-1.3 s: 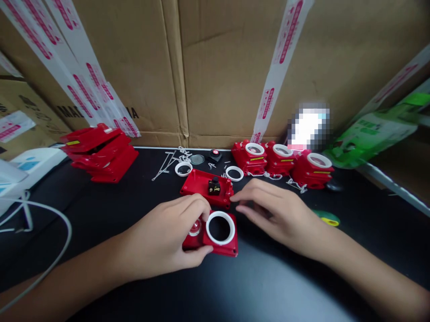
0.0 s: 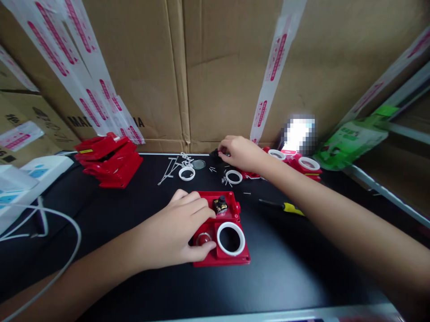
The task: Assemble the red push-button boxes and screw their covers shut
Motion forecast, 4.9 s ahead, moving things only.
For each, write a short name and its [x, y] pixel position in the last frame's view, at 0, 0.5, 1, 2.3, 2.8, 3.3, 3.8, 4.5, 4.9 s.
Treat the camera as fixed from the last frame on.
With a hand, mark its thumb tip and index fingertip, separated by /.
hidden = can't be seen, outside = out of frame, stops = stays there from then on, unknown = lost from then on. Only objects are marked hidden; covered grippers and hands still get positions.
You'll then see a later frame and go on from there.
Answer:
red box base with switch: [217, 206] [217, 206] [217, 206] [217, 206] [214, 214] stops
black push button with red label: [219, 154] [222, 173] [220, 197] [223, 206] [225, 203] stops
black push button with red label: [214, 156] [216, 174] [206, 193] [170, 189] stops
clear round disc: [198, 165] [198, 165] [198, 165] [198, 165] [198, 165] [198, 164] [223, 159] [227, 199] [224, 199]
left hand: [211, 242]/[215, 224] [203, 197]/[202, 199] [202, 194]/[195, 196] [180, 181]/[182, 170] [205, 214]/[215, 205] [206, 216]/[213, 203] [206, 214]/[214, 200] stops
right hand: [221, 154]/[220, 154] [224, 170]/[224, 172] [223, 193]/[222, 190] [227, 205]/[217, 204] [226, 174]/[219, 174] [197, 169]/[195, 161] [218, 161]/[224, 156] [227, 209]/[229, 202] [224, 210]/[225, 204]

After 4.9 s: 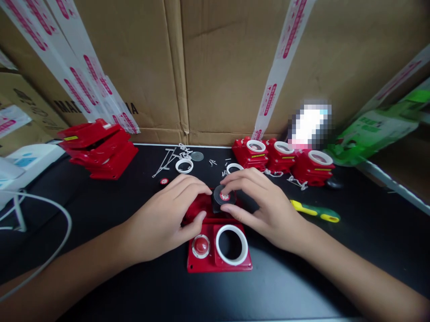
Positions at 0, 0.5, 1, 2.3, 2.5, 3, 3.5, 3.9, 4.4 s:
red box cover with white ring and lamp: [220, 248] [220, 248] [220, 249] [210, 284] [210, 288] [227, 245] [217, 199] stops
red box base with switch: [210, 208] [212, 209] [214, 205] [214, 205] [214, 205] [214, 205] [214, 205] [215, 219] [216, 219]
left hand: [201, 209]/[212, 198] [198, 205]/[209, 201] [199, 248]/[203, 257] [176, 300]/[195, 268] [177, 295]/[197, 268] [195, 261]/[211, 222] [201, 212]/[203, 185] [199, 215]/[205, 187] [206, 215]/[214, 187]
right hand: [223, 207]/[224, 200] [238, 190]/[236, 184] [247, 242]/[243, 242] outside/[245, 272] outside/[241, 274] [261, 320]/[237, 221] [228, 225]/[231, 177] [225, 220]/[223, 189] [228, 220]/[226, 185]

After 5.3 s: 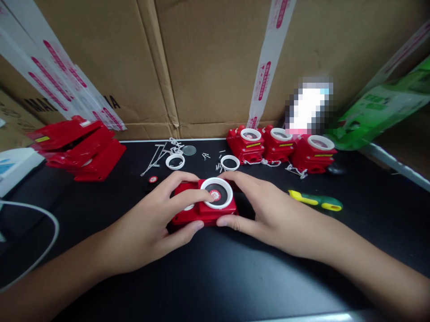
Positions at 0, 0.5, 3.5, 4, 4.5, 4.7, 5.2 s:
red box cover with white ring and lamp: [204, 201] [205, 202] [217, 200] [217, 199] [206, 202] [207, 205] [206, 209]
red box base with switch: [206, 222] [208, 224] [219, 219] [231, 217] [207, 223] [209, 224] [208, 227]
black push button with red label: [215, 195] [217, 197] [228, 195] [223, 196] [216, 197] [216, 199] [217, 201]
clear round disc: [216, 194] [217, 195] [230, 194] [226, 194] [218, 196] [217, 198] [217, 200]
left hand: [196, 218]/[213, 201] [199, 219]/[206, 179] unknown
right hand: [218, 221]/[215, 185] [218, 228]/[214, 184] [224, 219]/[221, 183] [223, 223]/[216, 183] [221, 232]/[216, 189] [237, 224]/[223, 173] [236, 174]/[227, 170]

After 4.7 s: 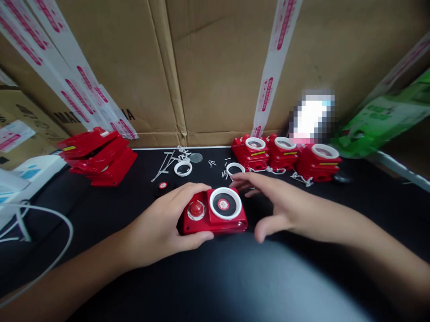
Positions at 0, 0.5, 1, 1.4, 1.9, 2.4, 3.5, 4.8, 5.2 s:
red box cover with white ring and lamp: [214, 210] [214, 214] [212, 215] [211, 216] [211, 215] [212, 217] [212, 217] [211, 219] [208, 218]
red box base with switch: [216, 230] [216, 233] [216, 234] [215, 235] [215, 234] [216, 234] [217, 235] [215, 238] [212, 239]
small silver screw: hidden hidden hidden hidden [247, 213] [251, 209] [247, 223] [244, 222] [243, 225]
left hand: [210, 231]/[212, 192] [208, 232]/[212, 195] [205, 230]/[213, 194] [206, 231]/[212, 196] [207, 230]/[211, 195] [204, 231]/[222, 203] [203, 230]/[220, 205] [205, 234]/[223, 201] [201, 237]/[207, 185]
right hand: [245, 230]/[229, 180] [242, 181]/[233, 177] [239, 189]/[237, 187] [252, 189]/[247, 190] [254, 218]/[236, 211] [258, 217]/[242, 205] [244, 227]/[252, 215] [244, 236]/[223, 192] [239, 243]/[222, 200]

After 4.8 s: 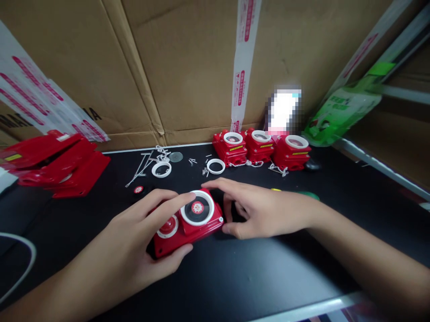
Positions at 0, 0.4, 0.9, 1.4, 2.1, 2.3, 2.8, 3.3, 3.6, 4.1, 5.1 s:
red box cover with white ring and lamp: [187, 220] [186, 219] [184, 217] [178, 218] [176, 218] [176, 218] [177, 216] [176, 216] [174, 216] [173, 218] [173, 221]
red box base with switch: [191, 240] [190, 241] [187, 237] [186, 235] [185, 231] [185, 231] [186, 232] [183, 232] [183, 233] [181, 235] [180, 238]
black push button with red label: [198, 207] [198, 208] [194, 205] [186, 206] [186, 206] [186, 206] [186, 208] [185, 207] [184, 208] [182, 209] [181, 210]
clear round disc: [198, 207] [198, 208] [194, 205] [185, 207] [184, 206] [184, 206] [185, 207] [184, 207] [183, 207] [181, 208] [180, 211]
small silver screw: [220, 219] [221, 222] [217, 220] [209, 221] [206, 220] [206, 221] [206, 222] [205, 223] [204, 223] [203, 227] [202, 227]
green and yellow screwdriver: [292, 193] [292, 193] [292, 193] [292, 193] [292, 193] [292, 193] [284, 193] [257, 173] [259, 162] [246, 172] [240, 183]
left hand: [182, 237]/[198, 201] [180, 240]/[182, 186] [184, 234]/[183, 190] [183, 224]/[189, 197] [176, 225]/[188, 205] [182, 228]/[188, 205] [181, 229]/[186, 206] [178, 227]/[184, 207] [176, 227]/[184, 208] [177, 229]/[180, 191] [177, 231]/[181, 195]
right hand: [221, 233]/[201, 191] [215, 241]/[200, 199] [212, 238]/[199, 199] [207, 245]/[195, 196] [205, 222]/[196, 197] [204, 222]/[196, 196] [289, 197]/[283, 193] [259, 185]/[260, 178] [250, 171]/[255, 155] [243, 158]/[240, 138] [233, 181]/[231, 143]

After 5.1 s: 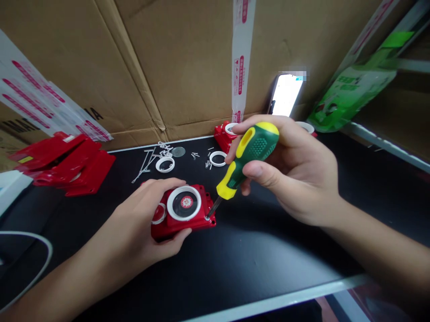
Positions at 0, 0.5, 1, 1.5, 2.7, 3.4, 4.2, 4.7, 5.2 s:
left hand: [183, 222]/[185, 187] [182, 222]/[183, 186] [183, 222]/[184, 183] [187, 220]/[187, 185] [186, 221]/[182, 184] [186, 221]/[181, 183] [186, 221]/[185, 193] [187, 222]/[188, 195] [189, 221]/[186, 197]
right hand: [234, 167]/[231, 131] [219, 192]/[185, 146] [214, 191]/[210, 186] [126, 195]/[184, 180] [219, 165]/[172, 152] unknown

